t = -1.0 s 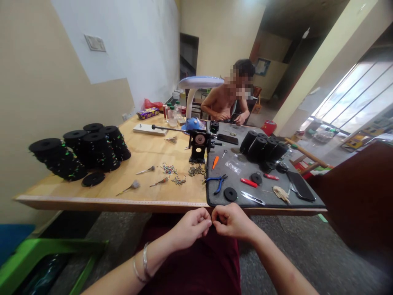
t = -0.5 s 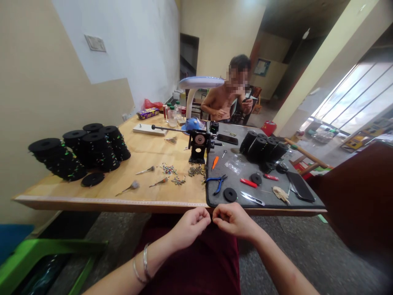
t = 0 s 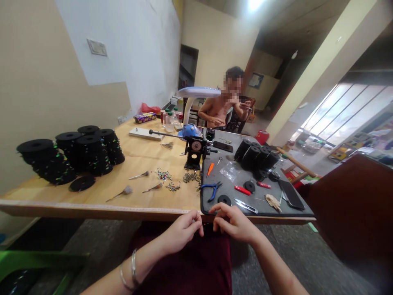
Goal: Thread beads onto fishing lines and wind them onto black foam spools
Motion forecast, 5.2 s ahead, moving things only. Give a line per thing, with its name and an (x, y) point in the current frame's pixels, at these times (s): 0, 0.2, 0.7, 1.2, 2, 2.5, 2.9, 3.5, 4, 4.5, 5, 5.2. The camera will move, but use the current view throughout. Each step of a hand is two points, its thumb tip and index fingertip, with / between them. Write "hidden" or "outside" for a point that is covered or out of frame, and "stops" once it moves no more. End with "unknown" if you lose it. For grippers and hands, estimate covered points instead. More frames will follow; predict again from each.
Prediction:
black foam spool: (224, 201) (224, 201) (224, 201) (224, 201) (224, 201) (224, 201) (224, 201) (224, 201) (224, 201) (224, 201) (217, 213) (211, 218)
left hand: (205, 221)/(200, 227) (210, 227)/(208, 225) (215, 222)/(213, 223) (219, 220)/(213, 223) (218, 221)/(213, 226) (218, 221)/(214, 224) (215, 224)/(213, 226) (216, 222)/(216, 226) (217, 223)/(213, 229) (201, 244)/(200, 250) (203, 232)/(208, 215) (207, 229)/(211, 206)
right hand: (218, 221)/(210, 216) (215, 218)/(208, 216) (217, 214)/(211, 213) (217, 216)/(212, 213) (217, 216)/(214, 216) (217, 216)/(214, 216) (217, 217)/(212, 218) (220, 215)/(217, 216) (218, 217)/(214, 218) (231, 204)/(233, 200) (221, 210)/(218, 209) (214, 215)/(208, 215)

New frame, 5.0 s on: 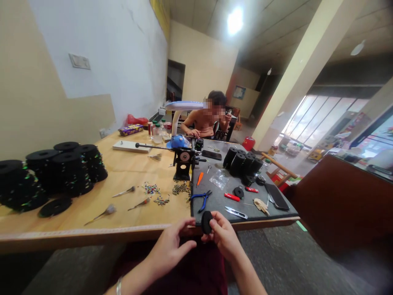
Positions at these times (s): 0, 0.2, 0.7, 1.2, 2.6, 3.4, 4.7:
black foam spool: (207, 222) (201, 228) (187, 222) (190, 226) (189, 221) (188, 248) (193, 243)
left hand: (194, 245)/(198, 225) (197, 240)/(200, 215) (185, 232)/(191, 214) (184, 233)/(191, 213) (190, 225)/(190, 211) (188, 244)/(189, 242) (197, 237)/(194, 238)
right hand: (210, 219)/(208, 219) (204, 224)/(198, 225) (195, 238)/(195, 246) (198, 230)/(201, 237) (191, 238)/(194, 250) (199, 239)/(194, 244) (199, 248)/(198, 241)

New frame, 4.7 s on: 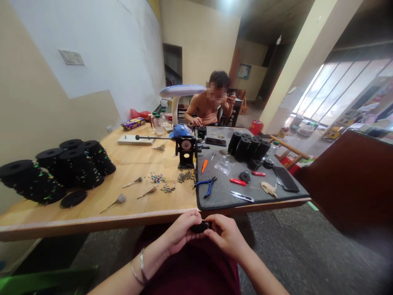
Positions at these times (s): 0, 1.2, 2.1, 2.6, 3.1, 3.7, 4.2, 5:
black foam spool: (199, 227) (203, 232) (204, 233) (202, 235) (203, 232) (202, 230) (200, 228) (190, 212)
left hand: (202, 222)/(199, 222) (204, 227)/(203, 226) (203, 234)/(202, 228) (202, 237)/(201, 228) (199, 235)/(204, 219) (207, 236)/(206, 228) (204, 222)/(200, 224) (197, 211)/(192, 205)
right hand: (205, 231)/(204, 224) (201, 236)/(200, 231) (202, 241)/(199, 231) (207, 237)/(204, 236) (209, 230)/(209, 235) (209, 230)/(206, 231) (219, 218)/(216, 222) (196, 232)/(194, 239)

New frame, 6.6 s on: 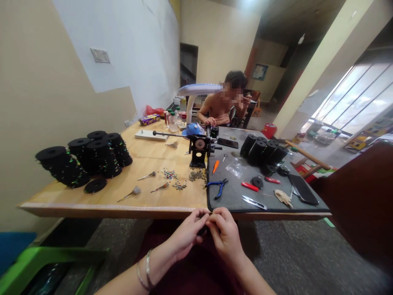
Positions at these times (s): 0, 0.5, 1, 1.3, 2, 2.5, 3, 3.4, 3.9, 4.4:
black foam spool: (203, 229) (206, 233) (206, 231) (206, 232) (206, 232) (204, 234) (204, 232) (198, 226) (174, 211) (171, 208)
left hand: (211, 213)/(210, 214) (211, 223)/(213, 225) (211, 237)/(218, 228) (211, 237)/(216, 231) (207, 237)/(214, 232) (204, 237)/(213, 230) (204, 237)/(211, 230) (197, 233)/(206, 226) (174, 217)/(182, 209) (169, 213)/(179, 205)
right hand: (211, 221)/(207, 226) (214, 220)/(212, 225) (212, 225)/(209, 231) (212, 224)/(210, 232) (211, 220)/(209, 227) (210, 226)/(208, 224) (208, 224)/(207, 230) (202, 216)/(202, 222) (188, 183)/(185, 185) (180, 180)/(177, 182)

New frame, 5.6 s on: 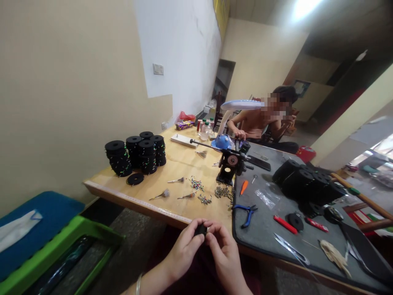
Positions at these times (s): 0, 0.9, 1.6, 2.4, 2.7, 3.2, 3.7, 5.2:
black foam spool: (201, 232) (202, 235) (205, 240) (204, 241) (203, 240) (205, 240) (205, 240) (185, 225)
left hand: (202, 236)/(208, 224) (205, 240)/(211, 227) (206, 245)/(209, 223) (206, 245)/(210, 223) (206, 245)/(211, 223) (204, 245)/(208, 222) (209, 239)/(213, 230) (187, 232)/(182, 208)
right hand: (209, 234)/(208, 235) (211, 238)/(209, 240) (213, 238)/(210, 235) (213, 236)/(211, 235) (211, 238)/(211, 242) (212, 236)/(211, 241) (213, 239)/(212, 246) unknown

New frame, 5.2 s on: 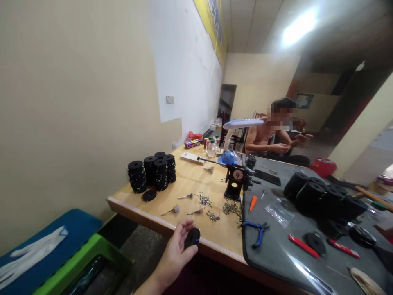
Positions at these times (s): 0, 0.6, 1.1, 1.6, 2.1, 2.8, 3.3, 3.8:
black foam spool: (192, 239) (183, 238) (204, 286) outside outside outside outside outside
left hand: (194, 246)/(190, 223) (191, 247)/(188, 224) outside/(209, 268) outside/(220, 287) outside outside outside outside

